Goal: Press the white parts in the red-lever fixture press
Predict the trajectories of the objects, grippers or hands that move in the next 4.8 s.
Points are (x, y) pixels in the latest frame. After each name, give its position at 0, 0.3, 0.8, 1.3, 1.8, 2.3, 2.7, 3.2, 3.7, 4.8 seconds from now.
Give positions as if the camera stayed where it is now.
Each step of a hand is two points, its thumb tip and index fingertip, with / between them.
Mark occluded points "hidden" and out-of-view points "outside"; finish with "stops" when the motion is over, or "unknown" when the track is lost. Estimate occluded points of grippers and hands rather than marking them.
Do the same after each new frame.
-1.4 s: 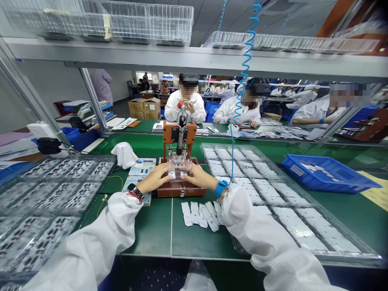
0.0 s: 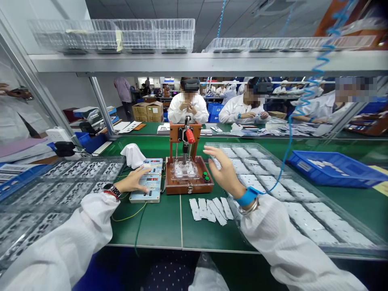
flat white plastic part: (202, 208) (202, 208) (202, 208) (202, 208) (202, 211) (195, 210) stops
flat white plastic part: (210, 213) (210, 213) (210, 213) (210, 213) (209, 213) (202, 213) (202, 213) (202, 213) (201, 212) (203, 209)
left hand: (150, 192)/(152, 171) (149, 195)/(153, 173) (147, 195)/(152, 173) (198, 232)/(206, 216) (206, 222)/(209, 204) (197, 221)/(202, 205) (197, 221)/(202, 206) (197, 220)/(201, 205) (196, 222)/(201, 206) (198, 224)/(202, 209)
right hand: (210, 160)/(202, 153) (224, 168)/(220, 162) (215, 189)/(209, 190) (226, 222)/(209, 204) (227, 227)/(209, 205) (219, 227)/(207, 204) (215, 232)/(202, 207) (214, 230)/(203, 208) (213, 223)/(203, 205) (211, 184)/(204, 172)

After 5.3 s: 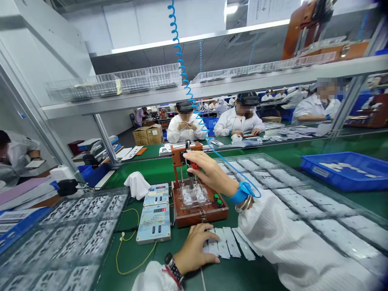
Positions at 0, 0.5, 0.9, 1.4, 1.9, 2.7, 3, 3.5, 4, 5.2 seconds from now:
red press lever: (194, 165) (184, 129) stops
flat white plastic part: (206, 245) (205, 245) (204, 245) (204, 243) (204, 246) (204, 248) (204, 249) (203, 249) (203, 250) (187, 197)
flat white plastic part: (213, 244) (214, 244) (213, 244) (213, 243) (213, 244) (212, 245) (213, 246) (212, 246) (212, 246) (210, 203)
left hand: (223, 269)/(221, 240) (219, 264)/(218, 241) (220, 265)/(220, 243) (217, 259)/(219, 243) (216, 260)/(217, 245) (214, 258)/(217, 247) (214, 258)/(217, 246) (214, 258)/(216, 246) (214, 258)/(217, 244) (192, 201)/(191, 188)
right hand: (190, 170)/(182, 160) (193, 131)/(192, 134) (199, 199)/(195, 196) (187, 203)/(182, 197) (185, 205)/(183, 192) (289, 176)/(299, 173) (300, 183)/(316, 185) (300, 177)/(307, 176) (306, 186)/(307, 185) (211, 216)/(205, 201)

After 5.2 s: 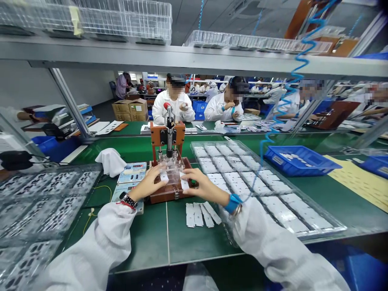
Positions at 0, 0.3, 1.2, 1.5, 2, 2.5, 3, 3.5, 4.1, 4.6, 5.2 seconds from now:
red press lever: (166, 106) (166, 106) (165, 106) (175, 128) (173, 141) stops
flat white plastic part: (184, 183) (177, 175) stops
left hand: (168, 181)/(168, 168) (167, 180)/(167, 168) (159, 181)/(161, 171) (139, 201)/(141, 178) (136, 204)/(138, 174) (131, 207)/(136, 177) (136, 205)/(139, 177) (208, 245)/(212, 223) (213, 225)/(215, 211) (212, 221)/(215, 211) (212, 223)/(206, 204)
right hand: (183, 194)/(180, 180) (176, 180)/(172, 172) (157, 91)/(158, 96) (168, 123)/(161, 121) (188, 161)/(177, 152) (208, 176)/(202, 176) (204, 179)/(198, 181) (206, 179)/(200, 181) (204, 183)/(199, 184) (201, 186)/(197, 187) (201, 187)/(197, 188)

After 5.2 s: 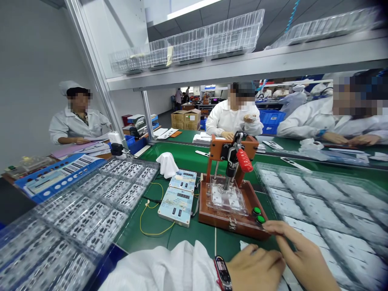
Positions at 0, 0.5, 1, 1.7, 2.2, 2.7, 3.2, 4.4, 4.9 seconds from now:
red press lever: (244, 160) (244, 160) (244, 160) (244, 160) (244, 160) (244, 163) hidden (236, 117) (236, 117)
left hand: outside/(281, 263) outside/(283, 268) outside/(281, 268) outside/(286, 267) outside/(290, 271) outside/(290, 273) outside/(290, 274) outside/(294, 281) outside/(294, 282)
right hand: (276, 233)/(266, 231) (275, 233)/(265, 231) (274, 233)/(265, 231) (275, 234)/(266, 231) (273, 230)/(264, 227) (236, 167)/(234, 153) unknown

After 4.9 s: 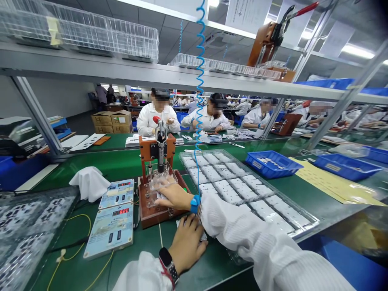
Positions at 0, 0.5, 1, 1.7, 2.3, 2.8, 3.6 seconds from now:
flat white plastic part: (178, 223) (178, 223) (178, 223) (194, 235) (177, 239) (176, 241) (155, 192)
flat white plastic part: hidden (202, 234) (202, 234) (200, 230) (192, 233) (177, 193) (169, 190)
left hand: (208, 243)/(208, 227) (209, 243)/(207, 225) (209, 243)/(207, 225) (202, 246)/(200, 225) (187, 257)/(186, 234) (185, 261)/(181, 230) (160, 195)/(158, 183)
right hand: (154, 205)/(152, 191) (197, 171)/(200, 167) (191, 171)/(195, 177) (193, 171)/(193, 169) (196, 250)/(183, 226) (178, 203)/(169, 185) (167, 196)/(161, 187)

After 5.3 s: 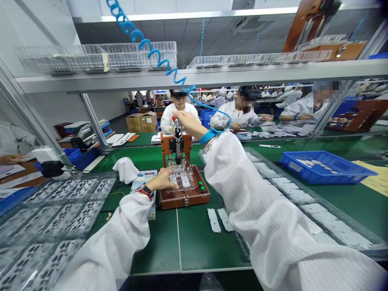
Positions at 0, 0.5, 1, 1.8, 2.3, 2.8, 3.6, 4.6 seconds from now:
red press lever: (174, 118) (176, 119) (176, 107) (180, 149) stops
left hand: (179, 188)/(176, 169) (178, 186)/(177, 174) (161, 180)/(165, 178) (150, 198)/(153, 180) (143, 212)/(148, 186) (143, 207)/(147, 183) (96, 185)/(90, 179) (92, 183)/(87, 185)
right hand: (172, 111)/(174, 119) (171, 115)/(171, 119) (171, 110)/(171, 98) (183, 157)/(170, 151) (214, 175)/(206, 170) (211, 176)/(205, 173) (206, 178)/(203, 178) (208, 178)/(205, 177)

